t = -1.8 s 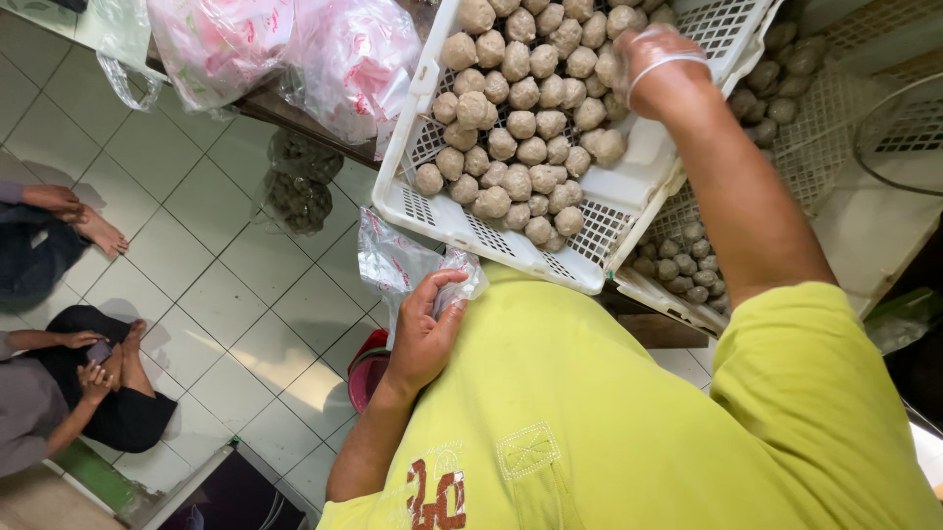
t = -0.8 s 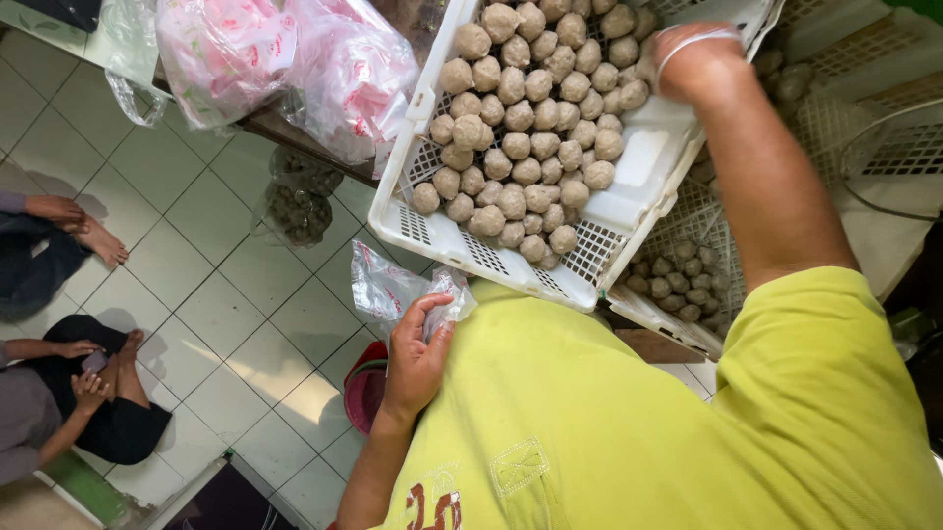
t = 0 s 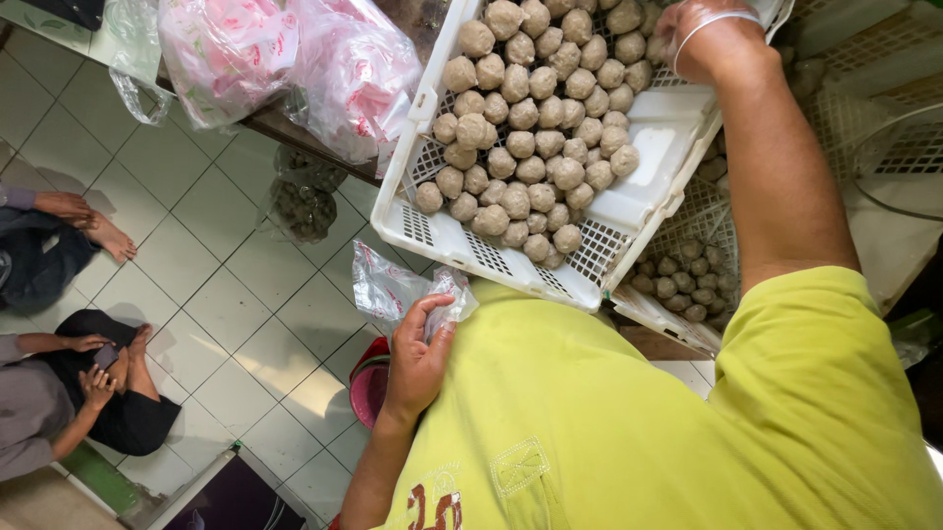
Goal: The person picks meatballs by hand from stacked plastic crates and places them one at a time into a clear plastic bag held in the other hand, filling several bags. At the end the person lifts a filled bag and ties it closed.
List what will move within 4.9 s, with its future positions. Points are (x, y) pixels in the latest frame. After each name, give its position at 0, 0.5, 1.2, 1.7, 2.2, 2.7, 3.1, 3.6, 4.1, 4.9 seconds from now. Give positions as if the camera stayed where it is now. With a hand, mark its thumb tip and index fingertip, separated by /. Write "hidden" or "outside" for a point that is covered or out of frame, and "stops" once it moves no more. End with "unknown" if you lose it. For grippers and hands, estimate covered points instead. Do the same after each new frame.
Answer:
clear plastic bag with red print: (407, 291) (411, 289) (416, 287) (404, 296) (418, 287) (415, 289) (432, 282) (429, 289) (415, 307) (420, 296)
grey-brown meatball: hidden hidden hidden hidden hidden (617, 41) (767, 163) hidden hidden hidden
left hand: (450, 324)/(451, 301) (455, 323)/(456, 300) (461, 321)/(462, 300) (451, 323)/(450, 301) (466, 320)/(466, 299) (453, 325)/(454, 301) (470, 313)/(474, 290) (472, 322)/(472, 298) (459, 333)/(457, 310) (465, 325)/(463, 303)
right hand: (669, 58)/(653, 34) (596, 110)/(596, 74) (562, 62)/(560, 28) (557, 54)/(568, 37) (562, 46)/(570, 12) (603, 41)/(600, 40) (810, 138)/(773, 141) (730, 27)/(746, 3) (587, 45)/outside (615, 147)/(574, 129)

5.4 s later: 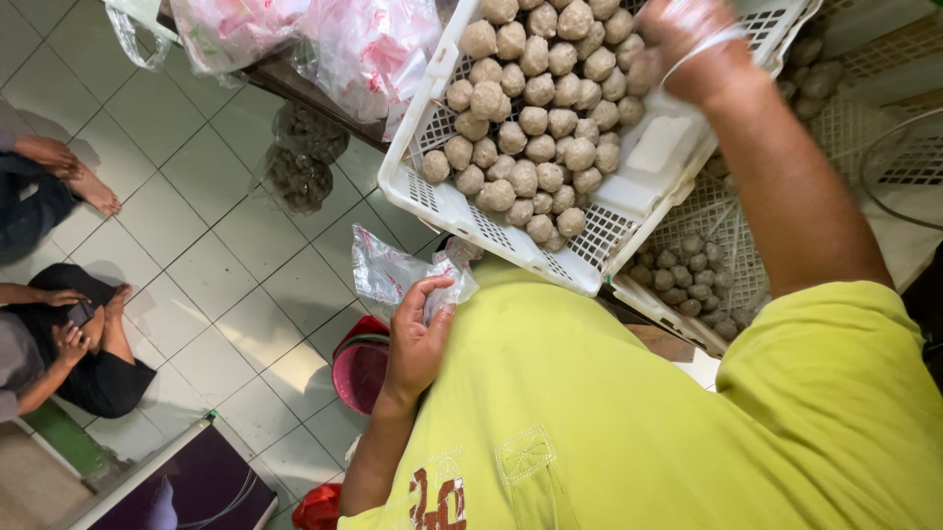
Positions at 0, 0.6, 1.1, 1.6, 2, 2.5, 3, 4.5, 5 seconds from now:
clear plastic bag with red print: (407, 275) (408, 273) (402, 275) (404, 278) (409, 276) (410, 265) (431, 257) (392, 263) (404, 252)
left hand: (451, 306)/(451, 284) (452, 306)/(453, 281) (446, 304)/(445, 280) (448, 310)/(448, 285) (454, 307)/(455, 285) (452, 301)/(453, 275) (469, 293)/(473, 269) (440, 296)/(441, 272) (445, 291)/(447, 266)
right hand: (659, 49)/(647, 42) (594, 176)/(570, 165) (604, 164)/(593, 147) (672, 10)/(694, 9) (677, 50)/(680, 37) (762, 86)/(752, 96) (797, 129)/(824, 103) (450, 121)/(461, 105) (794, 107)/(755, 127)

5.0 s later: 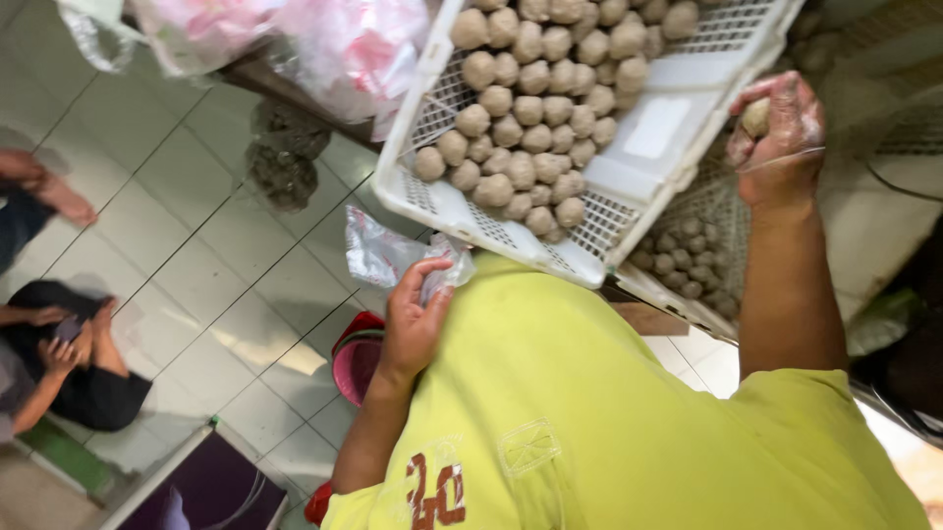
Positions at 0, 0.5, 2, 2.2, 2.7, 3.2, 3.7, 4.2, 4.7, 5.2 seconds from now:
clear plastic bag with red print: (402, 253) (432, 257) (392, 281) (402, 273) (404, 270) (411, 256) (413, 257) (393, 277) (407, 267) (401, 266)
grey-brown meatball: (756, 118) (775, 136) hidden hidden hidden hidden hidden hidden hidden hidden
grey-brown meatball: hidden hidden hidden hidden (771, 116) (789, 148) (808, 180) stops
left hand: (447, 290)/(448, 264) (470, 287)/(474, 264) (442, 308)/(439, 286) (450, 306)/(451, 283) (450, 302)/(449, 280) (457, 292)/(460, 266) (462, 293)/(464, 270) (443, 305)/(442, 283) (455, 300)/(456, 278) (452, 299)/(452, 277)
right hand: (796, 81)/(756, 104) (759, 141)/(792, 106) (529, 225)/(527, 208) (539, 225)/(537, 211) (777, 89)/(778, 90) (810, 123)/(813, 112) (574, 167)/(554, 155) (528, 184)/(519, 141) (564, 137)/(548, 124) (523, 169)/(512, 169)

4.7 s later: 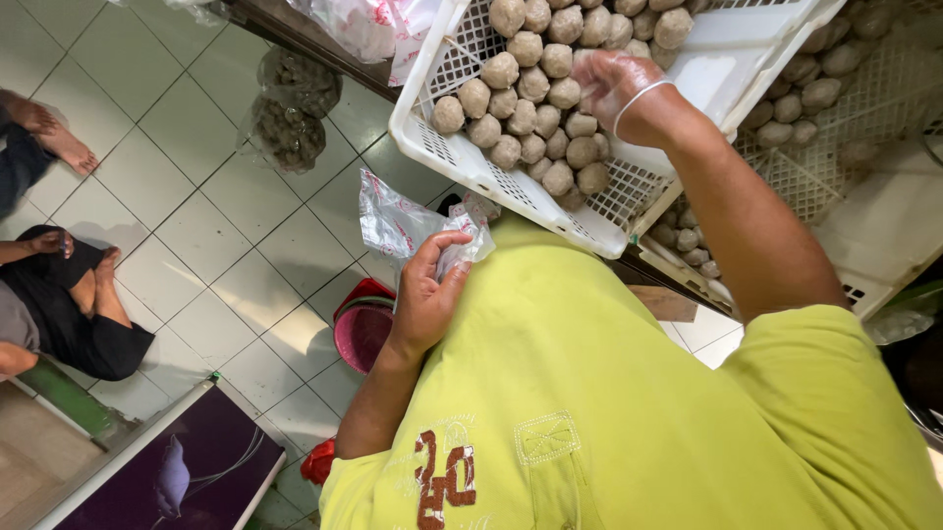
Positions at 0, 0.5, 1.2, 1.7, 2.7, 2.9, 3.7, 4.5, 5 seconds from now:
clear plastic bag with red print: (418, 225) (412, 224) (399, 233) (412, 217) (425, 224) (432, 219) (389, 229) (417, 209) (400, 222)
left hand: (467, 263)/(469, 240) (463, 262)/(465, 239) (445, 269)/(445, 246) (457, 262)/(459, 238) (473, 259)/(475, 238) (484, 256)/(487, 232) (438, 260)/(437, 237) (464, 250)/(468, 228) (450, 256)/(450, 234)
right hand: (592, 97)/(576, 83) (544, 131)/(533, 131) (565, 192)/(540, 182) (576, 125)/(573, 135) (925, 26)/(904, 14) outside (534, 11)/outside (574, 152)/(571, 117) (593, 166)/(575, 151)

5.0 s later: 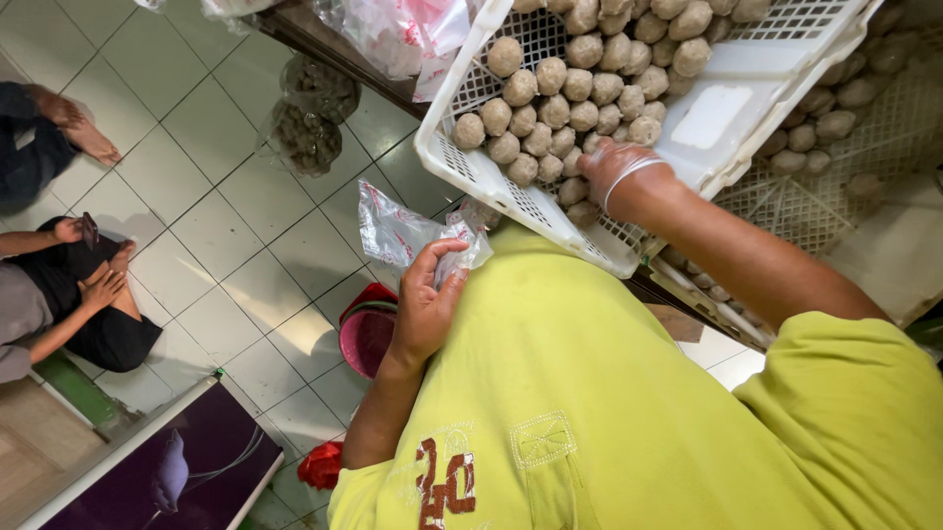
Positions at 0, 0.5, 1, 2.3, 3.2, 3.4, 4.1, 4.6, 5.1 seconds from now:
clear plastic bag with red print: (417, 234) (427, 234) (427, 235) (445, 233) (422, 220) (421, 223) (437, 235) (441, 253) (454, 236)
grey-brown meatball: hidden hidden hidden hidden hidden hidden hidden (676, 40) (592, 134)
left hand: (465, 270)/(466, 248) (471, 275)/(472, 252) (473, 273)/(474, 252) (497, 276)/(504, 252) (472, 265)/(477, 241) (467, 261)/(472, 237) (481, 270)/(485, 248) (469, 279)/(469, 257) (480, 298)/(493, 282)
right hand: (607, 185)/(589, 171) (571, 55)/(566, 36) (606, 212)/(579, 200) (606, 141)/(608, 119) (613, 52)/outside (642, 131)/(652, 123) (581, 126)/(578, 87) (650, 115)/(643, 95) (594, 193)/(604, 182)

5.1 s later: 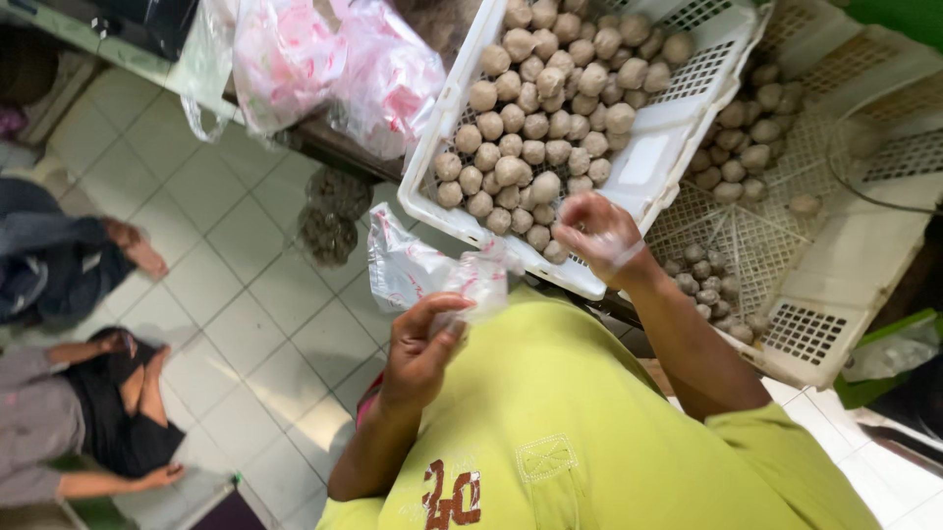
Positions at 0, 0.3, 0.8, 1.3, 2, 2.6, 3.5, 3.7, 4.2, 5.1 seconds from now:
clear plastic bag with red print: (433, 271) (495, 268) (590, 307) (475, 248) (488, 244) (542, 195) (535, 185) (543, 197) (565, 214) (544, 203)
left hand: (461, 324)/(470, 308) (538, 358)/(560, 354) (509, 287)/(525, 274) (392, 270)/(396, 254) (418, 259)/(417, 243) (514, 213)/(514, 201) (510, 219)/(507, 208) (521, 219)/(521, 206) (529, 253)/(540, 247) (509, 191)/(516, 159)
right hand: (556, 233)/(563, 224) (549, 335)/(546, 323) (597, 317)/(607, 305) (674, 315)/(663, 275) (756, 223)/(779, 191) (791, 175)/(831, 139) (727, 142)/(744, 122) (727, 156)/(750, 135) (598, 282)/(619, 273) (584, 268)/(594, 264)

